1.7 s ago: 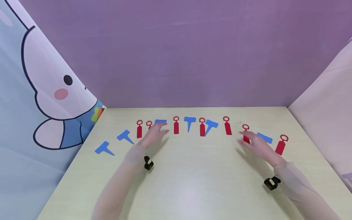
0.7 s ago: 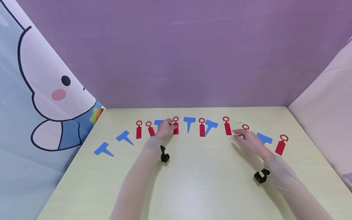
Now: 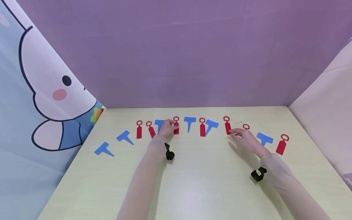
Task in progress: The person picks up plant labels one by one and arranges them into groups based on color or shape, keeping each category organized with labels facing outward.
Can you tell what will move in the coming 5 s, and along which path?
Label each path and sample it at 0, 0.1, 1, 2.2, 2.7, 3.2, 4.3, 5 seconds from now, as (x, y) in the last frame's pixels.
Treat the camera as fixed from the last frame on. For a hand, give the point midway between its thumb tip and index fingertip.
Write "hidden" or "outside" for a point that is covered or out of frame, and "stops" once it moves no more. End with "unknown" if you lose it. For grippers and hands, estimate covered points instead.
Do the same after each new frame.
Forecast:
red ring-top plant label: (176, 126) (176, 126) (177, 127) (178, 131) (177, 137) (178, 143) stops
left hand: (175, 125) (176, 124) (176, 126) (176, 129) (175, 135) (175, 141) (172, 140) (179, 144)
right hand: (229, 134) (229, 134) (229, 136) (230, 135) (230, 136) (229, 136) (228, 135) (223, 130)

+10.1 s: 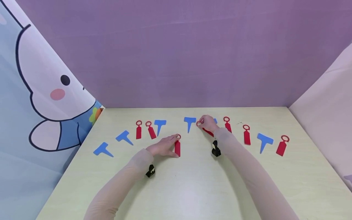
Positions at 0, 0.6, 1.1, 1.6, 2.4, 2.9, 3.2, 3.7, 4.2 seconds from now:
red ring-top plant label: hidden (206, 132) (200, 137) (192, 143) (188, 146) stops

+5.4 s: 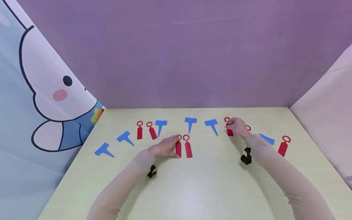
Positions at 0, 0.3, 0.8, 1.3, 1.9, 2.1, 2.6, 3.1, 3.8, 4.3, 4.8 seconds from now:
red ring-top plant label: (229, 127) (229, 127) (229, 127) (228, 127) (228, 127) (228, 127) (228, 127) (228, 127) (226, 127) (219, 128) (209, 135)
right hand: (226, 125) (227, 125) (227, 125) (226, 126) (226, 125) (225, 126) (225, 126) (225, 125) (225, 124) (221, 126) (210, 134)

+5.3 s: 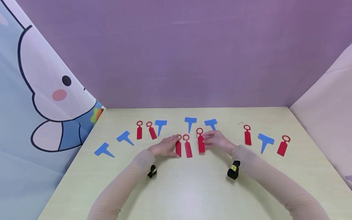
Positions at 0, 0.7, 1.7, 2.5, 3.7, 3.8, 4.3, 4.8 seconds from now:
right hand: (202, 139) (198, 142) (196, 143) (195, 144) (206, 140) (208, 138) (226, 133) (240, 130)

